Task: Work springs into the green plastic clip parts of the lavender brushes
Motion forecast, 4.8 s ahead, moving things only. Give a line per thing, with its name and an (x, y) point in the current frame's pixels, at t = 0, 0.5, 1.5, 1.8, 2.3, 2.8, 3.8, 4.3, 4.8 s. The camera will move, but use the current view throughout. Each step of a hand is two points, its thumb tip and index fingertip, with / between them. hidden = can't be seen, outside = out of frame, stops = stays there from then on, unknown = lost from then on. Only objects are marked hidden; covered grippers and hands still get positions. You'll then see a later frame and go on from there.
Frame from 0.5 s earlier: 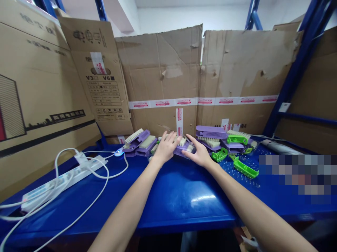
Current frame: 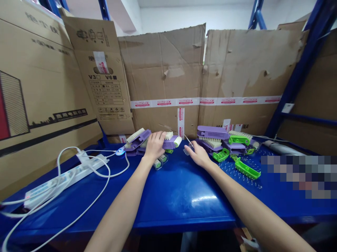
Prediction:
lavender brush with cream bristles: (166, 141) (168, 143) (163, 140) (163, 140) (164, 141) (165, 141) (164, 141) (171, 144) (161, 135)
thin metal tool: (189, 141) (188, 142) (182, 145) (182, 144) (182, 145) (183, 146) (186, 145) (184, 138) hidden
small green-based brush insert: (178, 141) (180, 142) (174, 138) (174, 138) (174, 138) (176, 140) (177, 141) (183, 148) hidden
left hand: (161, 145)/(166, 133) (163, 146)/(168, 134) (159, 144)/(162, 132) (159, 144)/(161, 132) (159, 145)/(162, 133) (162, 147)/(165, 134) (161, 147)/(166, 135) (164, 146)/(175, 136) (156, 140)/(158, 127)
right hand: (186, 146)/(188, 146) (191, 143)/(189, 143) (186, 148)/(186, 149) (186, 148)/(186, 149) (186, 148)/(187, 149) (184, 148)/(186, 152) (190, 147)/(191, 152) (180, 141)/(181, 143) unknown

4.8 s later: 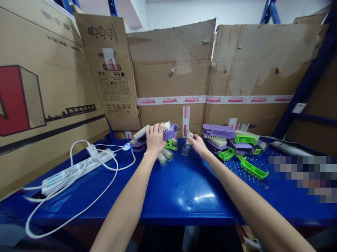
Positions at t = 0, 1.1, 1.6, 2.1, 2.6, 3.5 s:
lavender brush with cream bristles: (166, 132) (168, 133) (170, 134) (170, 135) (174, 137) (176, 138)
thin metal tool: hidden (189, 134) (184, 142) (184, 148) hidden hidden
small green-based brush insert: hidden (192, 137) (186, 145) (188, 146) (190, 148) (190, 148)
left hand: (162, 137)/(163, 125) (164, 138)/(165, 126) (166, 138)/(167, 127) (167, 138)/(167, 127) (168, 140)/(172, 129) (172, 142)/(183, 132)

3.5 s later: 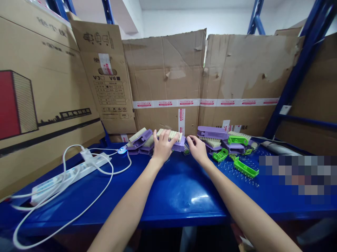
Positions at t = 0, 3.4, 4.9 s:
lavender brush with cream bristles: (172, 140) hidden (152, 145)
green plastic clip: hidden (150, 130) (175, 142)
left hand: (168, 144)/(179, 134) (155, 127)/(143, 130) (181, 150)/(180, 134)

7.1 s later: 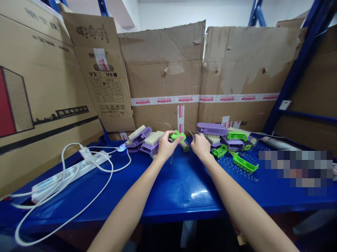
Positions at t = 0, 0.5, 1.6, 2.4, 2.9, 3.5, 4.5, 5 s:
green plastic clip: (178, 137) (164, 131) (167, 135) (161, 130) (160, 132) (163, 131) (160, 131) (166, 136)
thin metal tool: (192, 135) (180, 132) (176, 140) (174, 137) (173, 140) (176, 141) (173, 138) (176, 139)
left hand: (182, 136)/(176, 134) (153, 122)/(164, 128) (162, 125)/(168, 131) (150, 122)/(161, 127) (151, 125)/(162, 129) (155, 121)/(165, 128) (152, 121)/(161, 127) (168, 136)/(168, 130)
right hand: (194, 139)/(193, 139) (187, 130)/(186, 139) (178, 138)/(180, 143) (177, 137)/(177, 145) stops

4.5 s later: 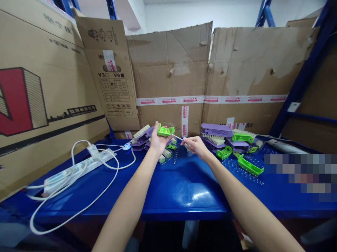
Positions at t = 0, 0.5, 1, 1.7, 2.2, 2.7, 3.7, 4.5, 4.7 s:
green plastic clip: (166, 131) (171, 136) (166, 135) (168, 134) (162, 132) (184, 159) (184, 159) (182, 147) (182, 142)
thin metal tool: (178, 138) (180, 139) (176, 141) (176, 146) (174, 144) (178, 140) (190, 137) (188, 132) (188, 130)
left hand: (157, 121)/(166, 127) (173, 136)/(172, 130) (170, 127)/(168, 128) (176, 130)/(172, 131) (169, 126)/(167, 130) (170, 128)/(168, 133) (180, 151)/(184, 150) (174, 138)/(175, 137) (186, 145)/(180, 139)
right hand: (183, 139)/(182, 146) (182, 139)/(183, 147) (180, 142)/(182, 150) (178, 145)/(179, 153) (177, 144)/(178, 152) (181, 140)/(182, 148) (192, 137)/(191, 144) (186, 141)/(190, 145) (189, 143)/(192, 145)

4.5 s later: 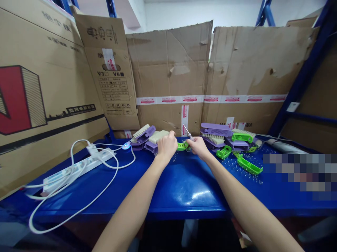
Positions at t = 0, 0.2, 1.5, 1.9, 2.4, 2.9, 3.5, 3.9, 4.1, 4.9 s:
green plastic clip: (182, 146) (182, 141) (176, 133) (176, 134) (177, 135) (179, 138) (178, 138) (178, 139) (177, 136) (177, 134)
thin metal tool: (187, 131) (188, 129) (184, 136) (186, 138) (186, 139) (187, 143) (187, 143) (185, 144) (182, 140) (185, 139)
left hand: (174, 137)/(175, 136) (186, 144)/(179, 138) (173, 137)/(172, 132) (176, 139)/(174, 134) (178, 141)/(176, 135) (179, 144)/(178, 138) (179, 144)/(178, 137) (178, 143)/(178, 137) (177, 141)/(176, 134) (177, 139)/(174, 133)
right hand: (186, 140)/(190, 144) (189, 142)/(192, 144) (187, 136)/(191, 146) (189, 139)/(190, 147) (189, 140)/(191, 148) (190, 143)/(191, 151) (189, 143)/(191, 151) (187, 144)/(190, 151) (185, 141)/(187, 148) (187, 141)/(187, 146)

